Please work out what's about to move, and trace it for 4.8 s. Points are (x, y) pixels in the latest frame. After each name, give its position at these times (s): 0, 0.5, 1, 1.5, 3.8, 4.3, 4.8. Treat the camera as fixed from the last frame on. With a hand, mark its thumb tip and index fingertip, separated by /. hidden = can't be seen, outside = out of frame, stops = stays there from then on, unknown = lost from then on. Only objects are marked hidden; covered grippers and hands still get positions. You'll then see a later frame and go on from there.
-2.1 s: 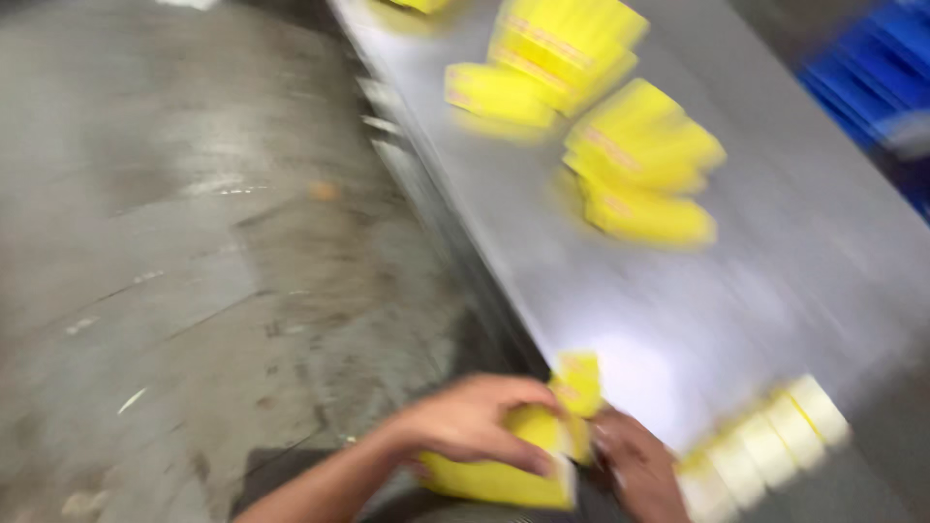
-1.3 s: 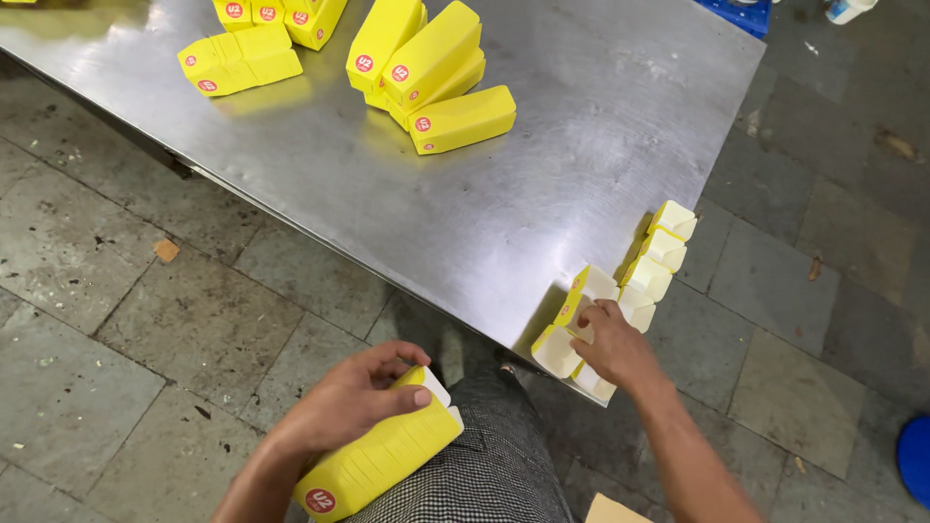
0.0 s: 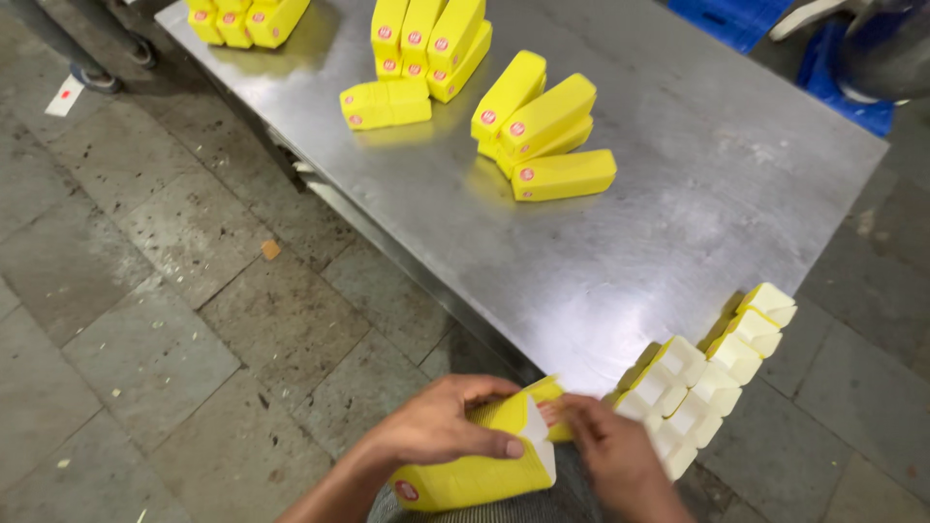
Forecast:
stack of nested yellow paper cups: (472, 465) (478, 461) (541, 431) (548, 419) hidden hidden (372, 409)
bunch of three yellow paper cups: (549, 407) (564, 389) (563, 381) (728, 290) hidden hidden (721, 309)
left hand: (516, 450)/(519, 400) (517, 451)/(521, 401) (558, 452)/(560, 401) (556, 413)/(549, 391) unknown
right hand: (573, 413)/(569, 399) (573, 388)/(582, 387) (572, 436)/(590, 443) (725, 312)/(734, 295) unknown

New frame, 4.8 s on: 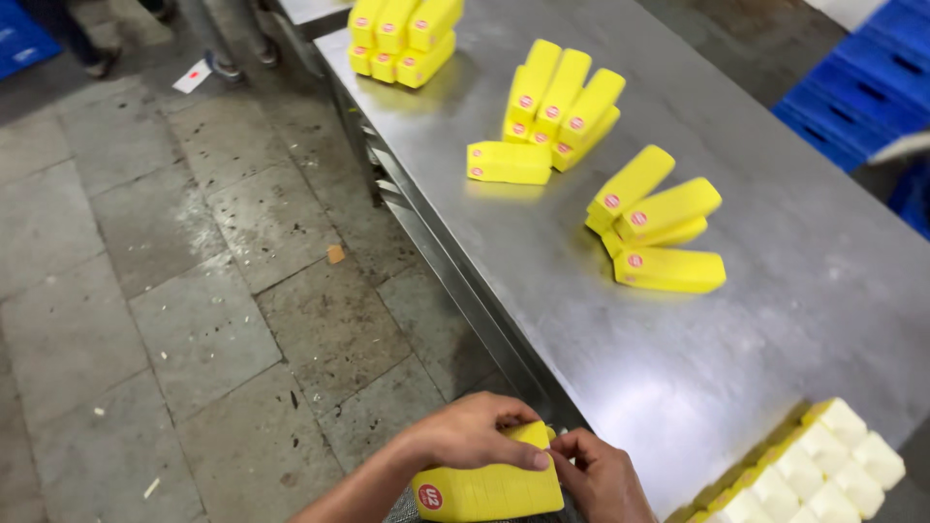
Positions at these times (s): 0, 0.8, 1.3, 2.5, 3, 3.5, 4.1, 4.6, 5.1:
stack of nested yellow paper cups: (487, 482) (482, 466) (485, 464) (586, 505) (590, 512) (622, 505) (633, 506) (644, 508) (658, 502)
bunch of three yellow paper cups: (546, 440) (553, 435) (561, 426) (711, 469) (709, 478) stops
left hand: (542, 464)/(537, 434) (533, 461)/(523, 432) (525, 458)/(520, 428) (652, 489)/(629, 463) (658, 508)/(622, 462) (688, 509)/(664, 461) (689, 500)/(665, 457) (700, 505)/(673, 461) (712, 511)/(675, 454)
right hand: (553, 458)/(555, 457) (556, 433)/(562, 431) (571, 421)/(576, 422) (706, 503)/(719, 488) (708, 512)/(716, 484) outside (684, 488)/(674, 479) (684, 484)/(674, 483) (678, 486)/(678, 493)

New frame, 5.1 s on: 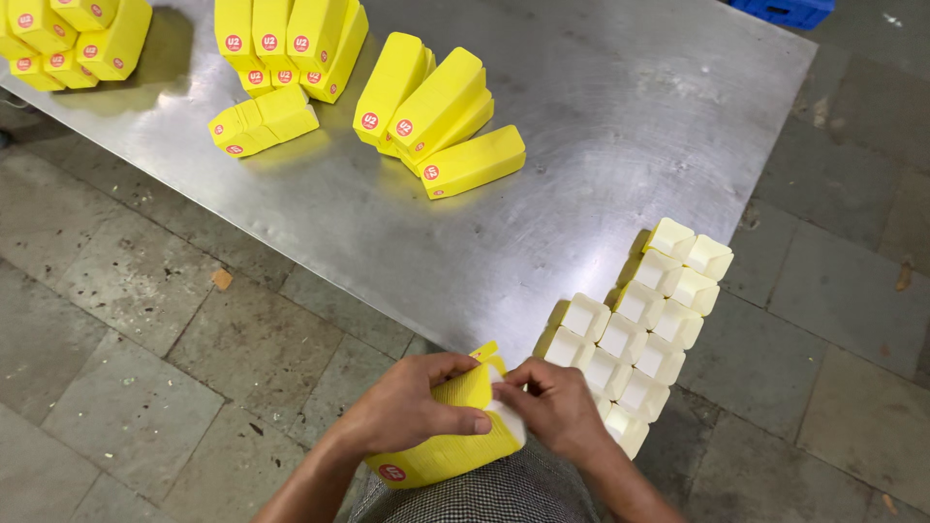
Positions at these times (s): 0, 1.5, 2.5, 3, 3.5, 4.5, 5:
stack of nested yellow paper cups: (445, 436) (433, 453) (471, 427) (490, 419) (489, 420) (442, 438) (436, 439)
bunch of three yellow paper cups: (494, 372) (618, 252) stops
pair of yellow paper cups: hidden hidden (510, 379) (741, 205) (722, 212) (736, 208) (736, 208)
pair of yellow paper cups: hidden hidden hidden hidden hidden (523, 373) (570, 326)
left hand: (484, 425)/(472, 372) (468, 424)/(465, 384) (512, 410)/(499, 368) (505, 409)/(478, 377) (509, 422)/(478, 395) (477, 413)/(475, 384) (472, 408)/(463, 379)
right hand: (506, 387)/(511, 392) (596, 280)/(616, 249) (525, 396)/(528, 393) (749, 201)/(752, 194) (720, 211)/(721, 204) (549, 372)/(553, 359) (598, 320)/(594, 285)

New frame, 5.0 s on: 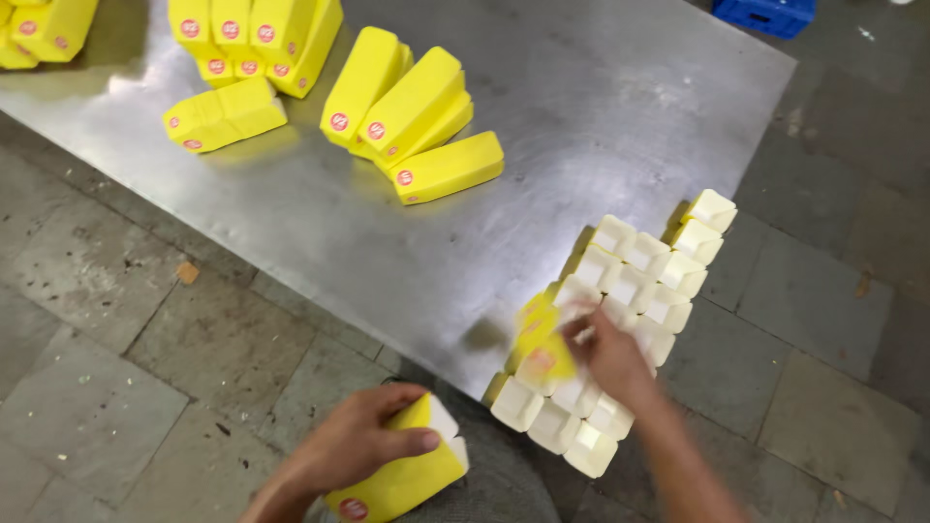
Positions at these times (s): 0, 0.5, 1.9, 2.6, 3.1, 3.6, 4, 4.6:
stack of nested yellow paper cups: (400, 468) (417, 446) (408, 473) (422, 467) (392, 493) (336, 490) (320, 504) (328, 511)
pair of yellow paper cups: (543, 340) (666, 209) (676, 207) stops
pair of yellow paper cups: hidden hidden (504, 362) (641, 190) stops
bunch of three yellow paper cups: hidden hidden hidden hidden hidden (391, 431) (388, 397) (496, 348)
left hand: (438, 438)/(431, 401) (431, 447)/(408, 415) (443, 443)/(437, 406) (425, 472)/(419, 423) (427, 477)/(422, 417) (353, 486)/(361, 423) (337, 505)/(360, 434) (361, 481)/(366, 425)
right hand: (571, 338)/(569, 302) (662, 208)/(664, 201) (530, 359)/(532, 343) (629, 187)/(637, 175) (449, 468)/(443, 477) (411, 422)/(413, 418) (406, 433)/(405, 418) (495, 371)/(512, 352)

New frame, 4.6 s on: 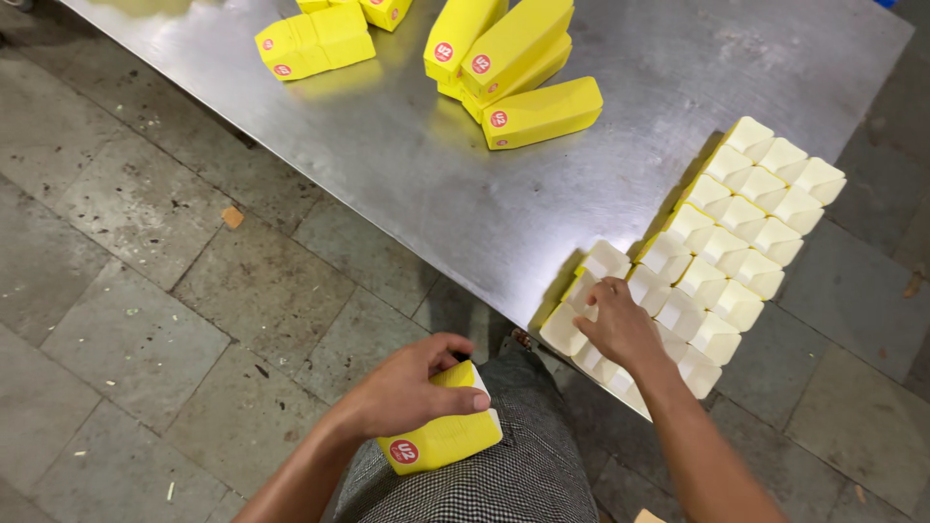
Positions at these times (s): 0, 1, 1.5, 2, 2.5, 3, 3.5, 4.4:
stack of nested yellow paper cups: (443, 429) (426, 415) (420, 425) (457, 397) (472, 390) (458, 364) (422, 353) (468, 366)
bunch of three yellow paper cups: hidden (527, 344) (505, 326) (574, 275) (649, 207) (663, 202) stops
pair of yellow paper cups: hidden hidden hidden hidden hidden hidden (457, 306) (723, 116)
left hand: (482, 401)/(471, 355) (442, 403)/(450, 358) (437, 420)/(445, 356) (488, 382)/(481, 337) (497, 368)/(478, 339) (482, 353)/(476, 316) (444, 342)/(441, 304) (481, 363)/(463, 338)
right hand: (578, 322)/(595, 305) (527, 347)/(529, 329) (518, 325)/(523, 317) (588, 290)/(607, 291) (649, 227)/(664, 197) (497, 368)/(495, 383) (477, 326)/(476, 319) (701, 122)/(716, 112)

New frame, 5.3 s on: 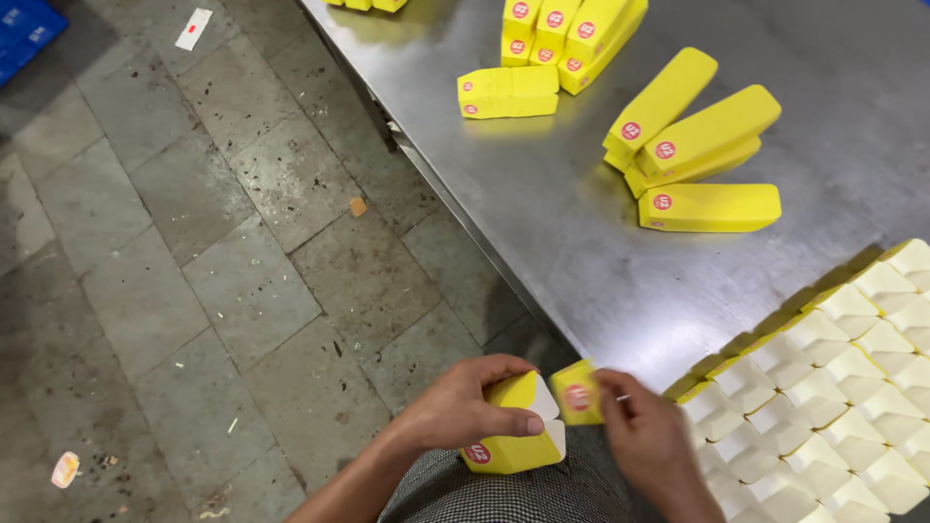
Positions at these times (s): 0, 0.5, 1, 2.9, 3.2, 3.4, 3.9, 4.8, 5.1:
stack of nested yellow paper cups: (514, 430) (477, 444) (488, 447) hidden hidden (480, 438) (513, 426) (532, 432) (501, 415)
bunch of three yellow paper cups: (578, 394) (542, 370) (650, 369) hidden hidden (668, 371) stops
bunch of three yellow paper cups: hidden hidden hidden hidden (512, 360) (684, 336) (790, 297) (782, 297) (782, 297)
yellow paper cup: hidden hidden hidden hidden hidden hidden hidden (563, 432) (597, 379)
left hand: (538, 426)/(533, 379) (489, 452)/(500, 382) (532, 437)/(520, 379) unknown
right hand: (605, 392)/(603, 379) (566, 380)/(567, 371) (644, 388)/(663, 378) unknown

